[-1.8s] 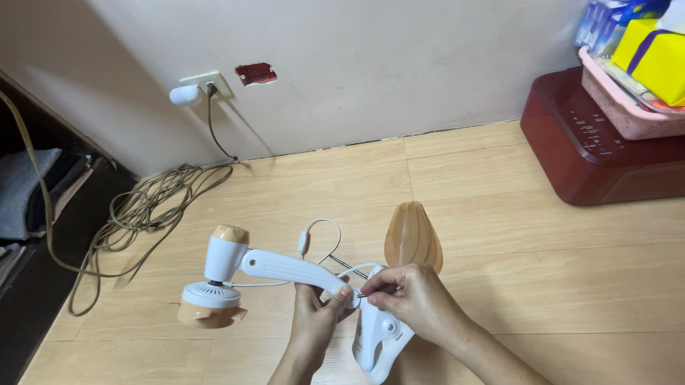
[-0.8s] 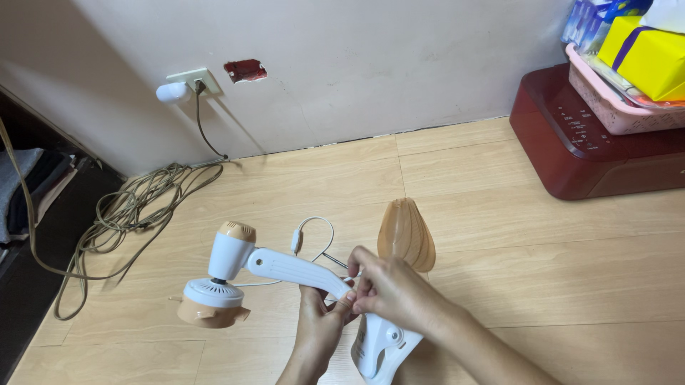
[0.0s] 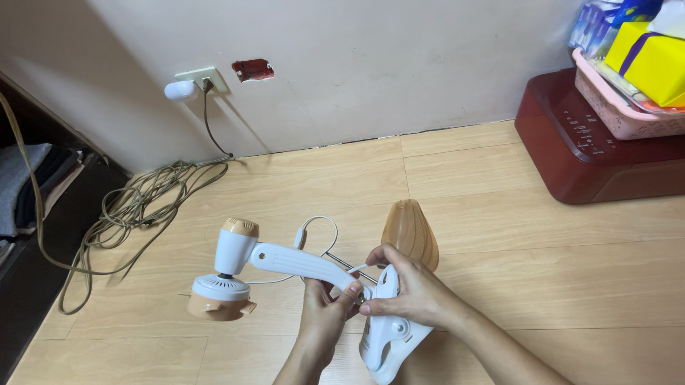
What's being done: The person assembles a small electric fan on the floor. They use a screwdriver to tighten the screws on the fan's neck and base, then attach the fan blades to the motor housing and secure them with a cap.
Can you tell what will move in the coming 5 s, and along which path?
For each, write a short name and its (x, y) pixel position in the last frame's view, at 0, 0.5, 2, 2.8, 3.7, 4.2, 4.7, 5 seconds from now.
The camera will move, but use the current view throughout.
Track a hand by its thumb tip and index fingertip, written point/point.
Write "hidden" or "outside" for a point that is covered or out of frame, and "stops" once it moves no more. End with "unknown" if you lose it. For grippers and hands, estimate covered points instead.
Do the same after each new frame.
white clip-on fan body with cord: (305, 266) (314, 267) (248, 254) (272, 248) (249, 251) (231, 253) (226, 216) (257, 219)
left hand: (356, 284)/(346, 274) (367, 291)/(353, 273) (267, 312)/(284, 284) (278, 302)/(294, 280) (241, 290)/(274, 265) (211, 281)/(255, 251) (227, 240)/(256, 216) (280, 245)/(286, 236)
right hand: (365, 312)/(372, 267) (367, 310)/(362, 271) (402, 275)/(404, 273) (310, 299)/(321, 293) (292, 305)/(299, 299) (264, 304)/(272, 294) (227, 292)/(263, 246) (300, 268)/(306, 241)

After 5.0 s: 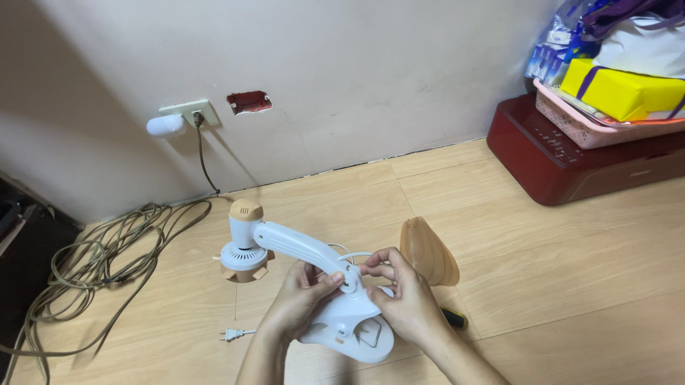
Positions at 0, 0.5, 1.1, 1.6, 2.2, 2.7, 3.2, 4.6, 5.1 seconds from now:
white clip-on fan body with cord: (310, 250) (317, 273) (318, 321) (315, 310) (312, 308) (312, 308) (318, 305) (325, 294) (320, 295)
black and yellow screwdriver: (452, 319) (452, 319) (452, 319) (437, 290) (323, 329) (317, 333) (324, 339) (306, 336) (310, 340)
left hand: (340, 274)/(337, 265) (357, 284)/(340, 274) (352, 313)/(340, 314) (354, 310)/(336, 301) (357, 304)/(331, 296) (355, 302)/(329, 296) (360, 300)/(337, 293) (368, 294)/(338, 286) (366, 293)/(336, 285)
right hand: (369, 293)/(369, 265) (371, 314)/(390, 278) (413, 291)/(423, 281) (475, 293)/(471, 275) (410, 300)/(386, 287) (407, 305)/(380, 293) (416, 315)/(387, 301) (382, 294)/(391, 281) (399, 308)/(403, 293)

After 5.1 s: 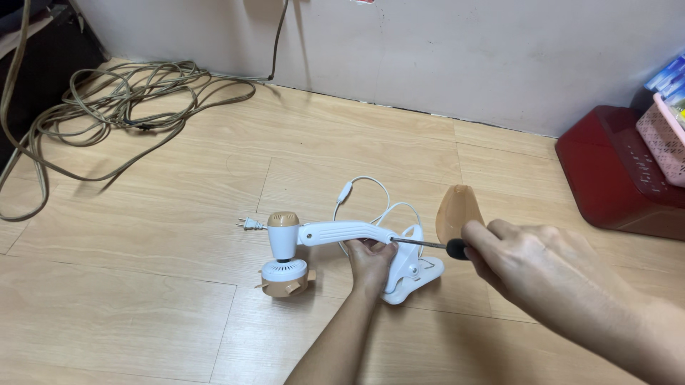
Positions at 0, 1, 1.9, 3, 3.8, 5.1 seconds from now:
white clip-on fan body with cord: (345, 231) (333, 233) (327, 233) (324, 234) (323, 234) (301, 235)
black and yellow screwdriver: (453, 248) (441, 241) (429, 228) (414, 222) (419, 223) (389, 227)
left hand: (394, 245)/(363, 227) (382, 240)/(343, 224) (374, 236)/(336, 225) (371, 238)/(332, 227) (369, 236)/(336, 227) (346, 241)/(326, 219)
right hand: (479, 261)/(490, 248) (470, 254)/(495, 240) (461, 241)/(485, 216) (425, 241)/(452, 208) (457, 233)/(467, 206) (411, 243)/(448, 228)

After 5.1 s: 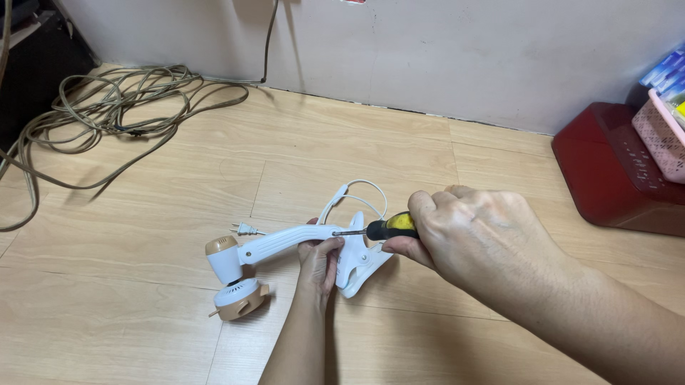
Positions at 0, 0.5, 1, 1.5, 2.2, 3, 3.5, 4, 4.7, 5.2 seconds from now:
white clip-on fan body with cord: (294, 236) (296, 232) (305, 230) (310, 226) (312, 222) (314, 225) stops
black and yellow screwdriver: (380, 230) (375, 237) (384, 238) (421, 227) (437, 235) (440, 243) (445, 246) (440, 246) (444, 246) (429, 245)
left hand: (340, 242)/(320, 220) (349, 236)/(331, 219) (357, 235)/(340, 222) (361, 234)/(338, 215) (361, 232)/(337, 215) (363, 233)/(337, 216) (364, 234)/(339, 217) (365, 235)/(344, 215) (367, 234)/(347, 217) (367, 233)/(350, 217)
right hand: (402, 247)/(440, 230) (417, 254)/(407, 234) (436, 245)/(425, 230) (442, 254)/(458, 224) (447, 257)/(479, 246) (468, 262)/(464, 239) (464, 268)/(466, 248) (475, 265)/(463, 251) (467, 263)/(460, 254) (466, 281)/(454, 250)

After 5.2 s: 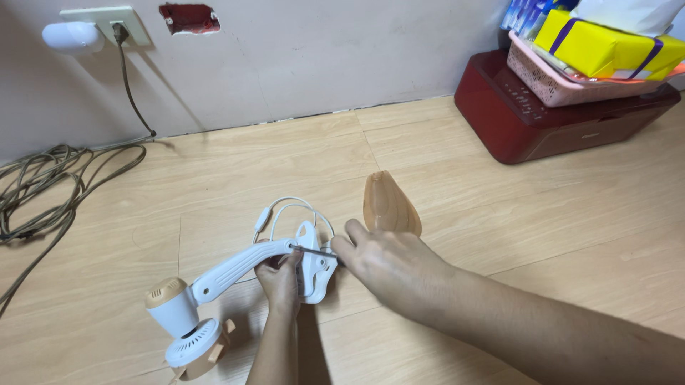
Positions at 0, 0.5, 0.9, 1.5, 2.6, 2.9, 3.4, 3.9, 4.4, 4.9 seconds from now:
black and yellow screwdriver: (332, 255) (323, 249) (336, 250) (336, 250) (318, 240) (302, 236) (315, 245) (314, 243) (328, 242) (331, 247)
left hand: (299, 250)/(279, 240) (295, 249)/(262, 238) (295, 250)/(264, 240) (295, 249)/(270, 240) (292, 247)/(272, 240) (291, 247)/(268, 241) (295, 250)/(268, 238) (296, 248)/(273, 239) stops
right hand: (375, 277)/(357, 251) (361, 257)/(348, 252) (346, 260)/(348, 248) (345, 260)/(355, 251) (358, 234)/(351, 231) (339, 233)/(334, 227) (345, 254)/(342, 248) (351, 249)/(329, 237) (338, 246)/(341, 239) (338, 254)/(345, 243)

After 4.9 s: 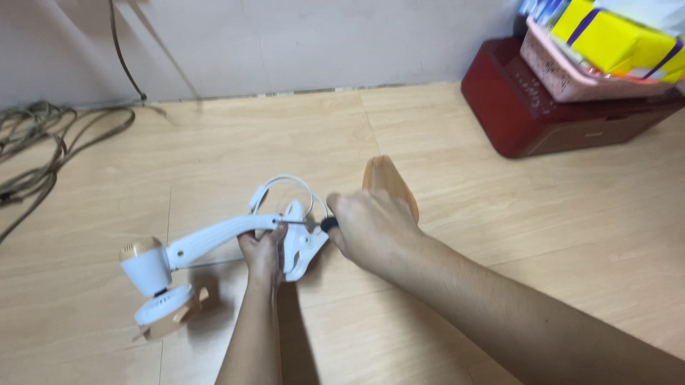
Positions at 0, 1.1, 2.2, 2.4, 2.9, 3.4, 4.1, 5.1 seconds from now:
white clip-on fan body with cord: (227, 230) (312, 151) (359, 162) (370, 165) (383, 120) (405, 140) (367, 160) (259, 172)
black and yellow screwdriver: (327, 225) (392, 246) (433, 255) stops
left hand: (285, 225)/(266, 213) (379, 178)/(352, 147) (349, 105)/(320, 108) (392, 99)/(362, 91) (471, 65)/(411, 71) (453, 121)/(432, 107) (362, 76)/(347, 91) (238, 66)/(222, 90)
right hand: (334, 232)/(342, 221) (398, 257)/(400, 230) (481, 196)/(433, 168) (471, 222)/(432, 180) (469, 230)/(447, 176) (421, 249)/(398, 212) (461, 205)/(433, 192) (449, 155)/(454, 172)

